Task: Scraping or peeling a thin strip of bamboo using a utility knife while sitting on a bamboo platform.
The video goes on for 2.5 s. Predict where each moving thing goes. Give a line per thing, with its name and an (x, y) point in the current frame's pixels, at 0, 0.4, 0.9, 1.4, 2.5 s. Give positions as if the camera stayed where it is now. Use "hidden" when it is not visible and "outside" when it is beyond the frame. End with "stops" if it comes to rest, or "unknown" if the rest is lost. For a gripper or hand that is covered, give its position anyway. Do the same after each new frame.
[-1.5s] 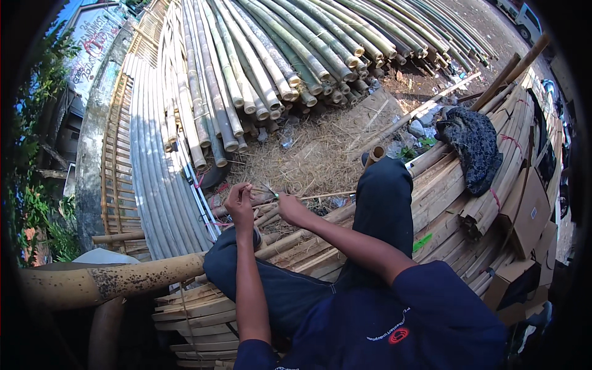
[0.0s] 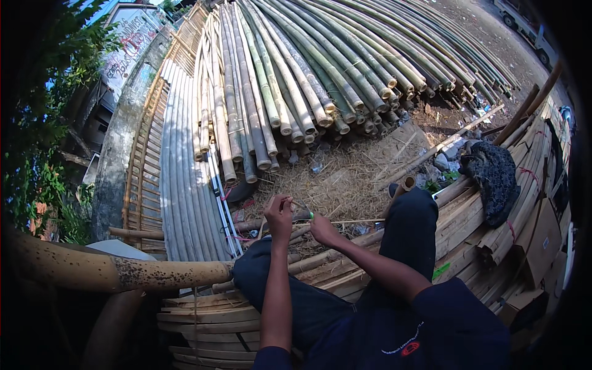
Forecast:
green-handled utility knife: (310, 213) (308, 207) (311, 205) (313, 206) (301, 201)

